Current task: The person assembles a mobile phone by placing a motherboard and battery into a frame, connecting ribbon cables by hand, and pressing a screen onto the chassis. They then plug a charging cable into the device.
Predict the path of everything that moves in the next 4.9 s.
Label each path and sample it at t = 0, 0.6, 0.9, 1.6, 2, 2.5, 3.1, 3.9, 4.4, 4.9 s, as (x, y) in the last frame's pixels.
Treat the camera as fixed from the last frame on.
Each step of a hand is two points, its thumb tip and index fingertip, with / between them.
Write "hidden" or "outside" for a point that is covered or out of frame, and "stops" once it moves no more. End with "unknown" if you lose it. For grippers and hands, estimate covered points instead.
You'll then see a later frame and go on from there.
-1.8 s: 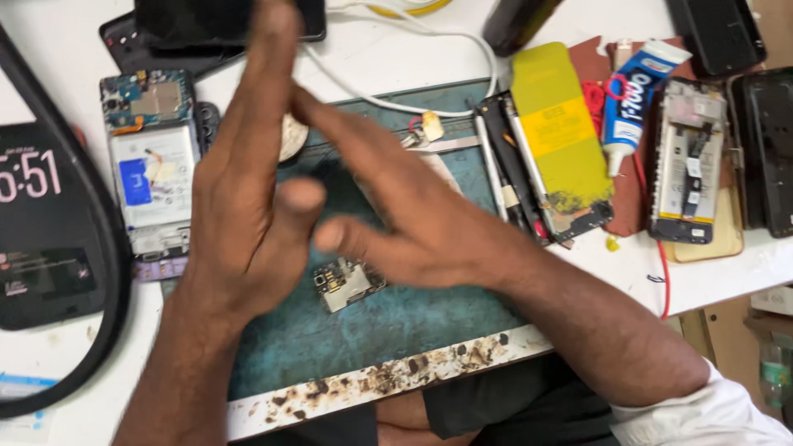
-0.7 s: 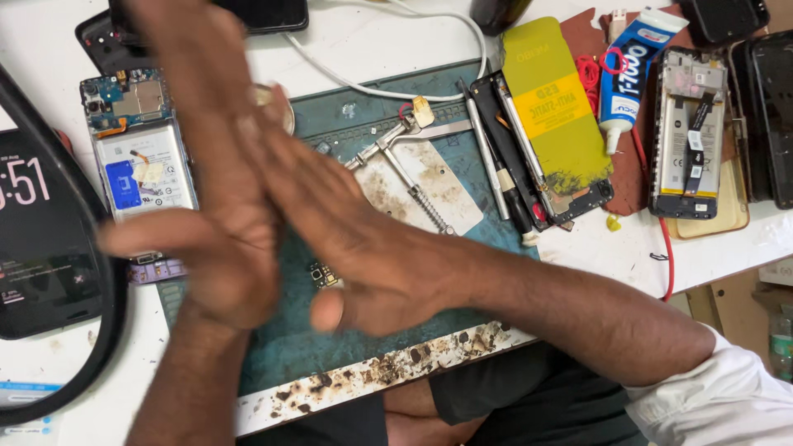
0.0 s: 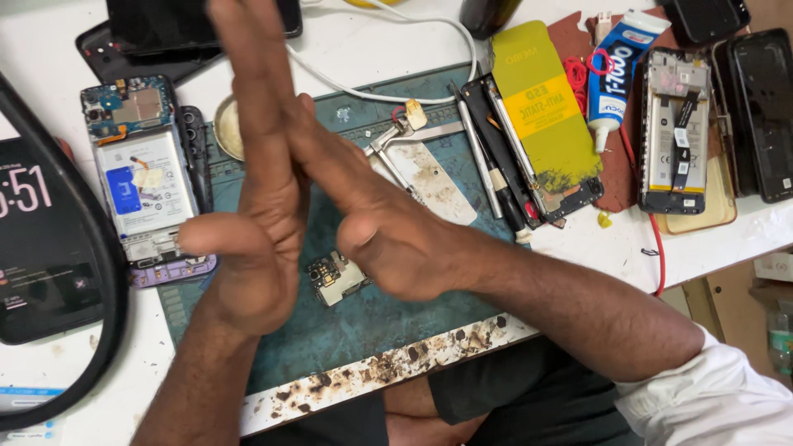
phone chassis with battery: (674, 133) (674, 133) (688, 145) (706, 143) (333, 98) (264, 118) (96, 112) (151, 123) (273, 177) (303, 204)
small phone motherboard: (337, 278) (337, 278) (337, 278) (337, 278) (337, 278) (337, 278) (337, 278) (326, 273) (364, 101) (345, 124)
left hand: (251, 249)/(322, 95) (355, 160)/(376, 131) (330, 152)/(385, 113) (366, 144)/(400, 99) (349, 139)/(333, 81) (281, 141)/(263, 88) (115, 105)/(76, 61) (126, 86)/(141, 51) (300, 159)/(289, 125) (333, 193)/(330, 156)
right hand: (359, 237)/(287, 116) (616, 121)/(674, 56) (646, 183)/(748, 137) (677, 190)/outside (355, 188)/(396, 76) (347, 119)/(345, 38) (341, 291)/(311, 249) (322, 305)/(305, 271) (377, 117)/(365, 57) (371, 125)/(359, 93)

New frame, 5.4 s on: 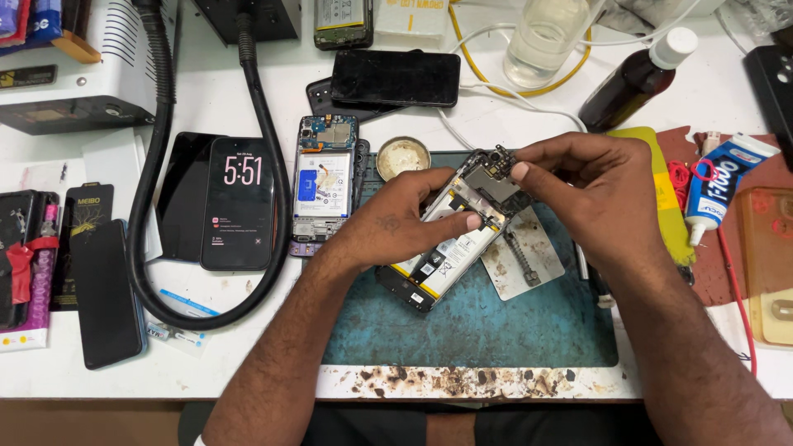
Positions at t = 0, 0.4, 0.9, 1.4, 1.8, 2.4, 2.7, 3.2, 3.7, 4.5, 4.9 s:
phone chassis with battery: (451, 232) (452, 229) (450, 228) (454, 229) (452, 228) (451, 221) stops
small phone motherboard: (496, 182) (489, 187) (486, 184) (486, 185) (485, 186) (481, 177) (478, 169) stops
left hand: (477, 224)/(478, 202) (480, 222)/(480, 195) (477, 229)/(474, 197) (478, 227)/(474, 197) (476, 226)/(476, 196) (475, 217)/(473, 184) (471, 209)/(471, 182) (471, 205)/(467, 181) (468, 206)/(464, 186) (470, 205)/(464, 183) (470, 211)/(464, 188)
right hand: (519, 172)/(518, 156) (515, 178)/(511, 160) (512, 174)/(510, 158) (509, 177)/(508, 161) (506, 181)/(503, 162) (509, 178)/(511, 148) (520, 173)/(517, 149) (518, 170)/(514, 152) (516, 169)/(515, 153) (514, 169)/(514, 157) (513, 172)/(515, 164)

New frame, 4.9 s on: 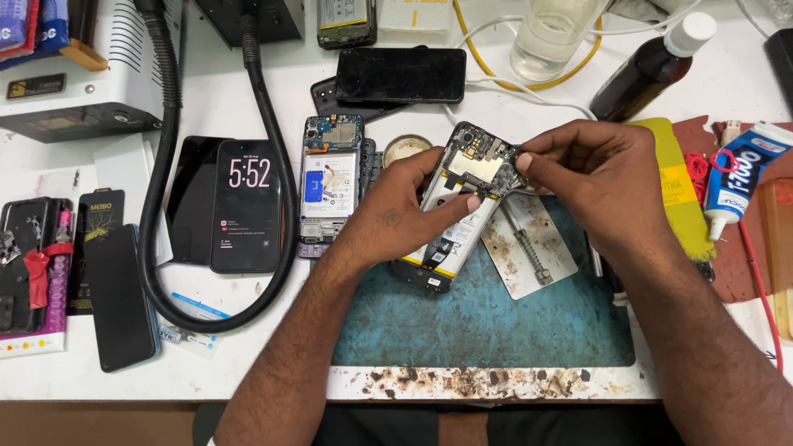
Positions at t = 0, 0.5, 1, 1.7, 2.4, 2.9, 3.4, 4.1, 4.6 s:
left hand: (477, 204)/(471, 180) (479, 217)/(475, 180) (467, 186)/(474, 187) (460, 164)/(473, 158) (460, 164)/(469, 161) (461, 156)/(467, 153) (486, 198)/(469, 158) (483, 201)/(477, 156) (486, 209)/(482, 132)
right hand: (522, 162)/(524, 154) (517, 165)/(517, 155) (519, 165)/(514, 139) (518, 171)/(518, 134) (518, 166)/(516, 142) (511, 168)/(514, 134) (514, 170)/(516, 133) (524, 153)/(521, 136) (522, 156)/(526, 141)

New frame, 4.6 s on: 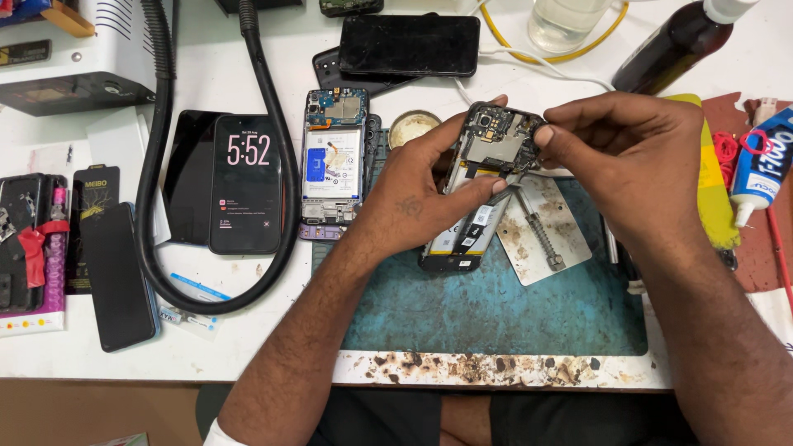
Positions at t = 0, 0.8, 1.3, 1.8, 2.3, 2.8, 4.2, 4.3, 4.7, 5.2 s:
phone chassis with battery: (478, 188) (472, 197) (471, 199) (476, 208) (471, 137) (523, 121) (538, 117) stops
small phone motherboard: (501, 139) (496, 146) (497, 147) (499, 148) (438, 86) (444, 124) stops
left hand: (501, 188)/(500, 104) (497, 195)/(502, 99) (498, 197)/(503, 108) (477, 151)/(499, 132) (433, 111)/(440, 102) (459, 140)/(442, 97) (470, 150)/(456, 95) (467, 147)/(455, 95) stops
right hand: (543, 131)/(548, 114) (539, 143)/(540, 125) (537, 142)/(545, 123) (542, 143)/(544, 110) (508, 181)/(503, 123) (552, 131)/(587, 68) (552, 135)/(617, 74) (551, 134)/(616, 74) (550, 135)/(619, 71) (548, 134)/(613, 73)

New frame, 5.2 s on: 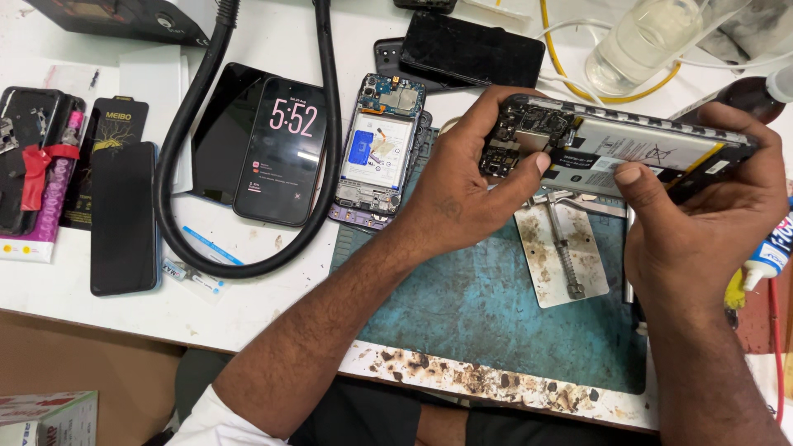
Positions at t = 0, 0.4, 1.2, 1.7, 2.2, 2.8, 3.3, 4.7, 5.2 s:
phone chassis with battery: (615, 149) (607, 157) (607, 155) (632, 165) (645, 222) (622, 167) (610, 160) (601, 167) (591, 161)
small phone motherboard: (525, 136) (519, 143) (522, 139) (539, 160) (534, 160) (527, 161) (518, 147) (507, 149) (504, 141)
left hand: (543, 161)/(544, 111) (534, 163)/(537, 116) (539, 162)/(542, 119) (537, 182)/(551, 144) (553, 237)/(562, 212) (544, 189)/(550, 129) (538, 174)/(549, 104) (533, 160)/(532, 130) (528, 156)/(530, 141)
right hand: (618, 168)/(694, 127) (613, 172)/(684, 135) (619, 170)/(683, 132) (630, 184)/(706, 162) (652, 193)/(721, 211) (629, 194)/(714, 145) (620, 178)/(698, 126) (607, 189)/(694, 150) (599, 184)/(676, 142)

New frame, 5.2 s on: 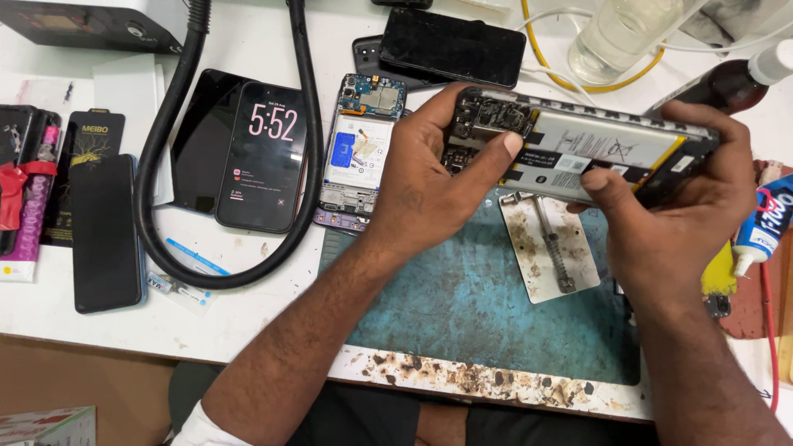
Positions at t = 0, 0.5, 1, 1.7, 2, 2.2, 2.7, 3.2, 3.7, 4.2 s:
phone chassis with battery: (577, 147) (547, 114) (534, 148) (555, 168) (537, 164) (542, 170) (550, 154) (543, 158) stops
small phone motherboard: (488, 130) (511, 72) (542, 65) (584, 97) (558, 91) (560, 97) hidden hidden hidden hidden
left hand: (513, 145)/(514, 129) (560, 206)/(532, 95) (510, 184)/(558, 126) (533, 215)/(563, 156) (523, 193)/(556, 138) (521, 199)/(561, 138) (560, 214)/(524, 109) (561, 226)/(509, 118) stops
right hand: (587, 171)/(666, 124) (620, 149)/(583, 140) (597, 222)/(624, 110) (578, 214)/(589, 136) (561, 203)/(568, 121) (612, 208)/(585, 129) (586, 189)/(587, 141) (570, 184)/(580, 155) (561, 184)/(569, 158) (565, 186)/(572, 160)

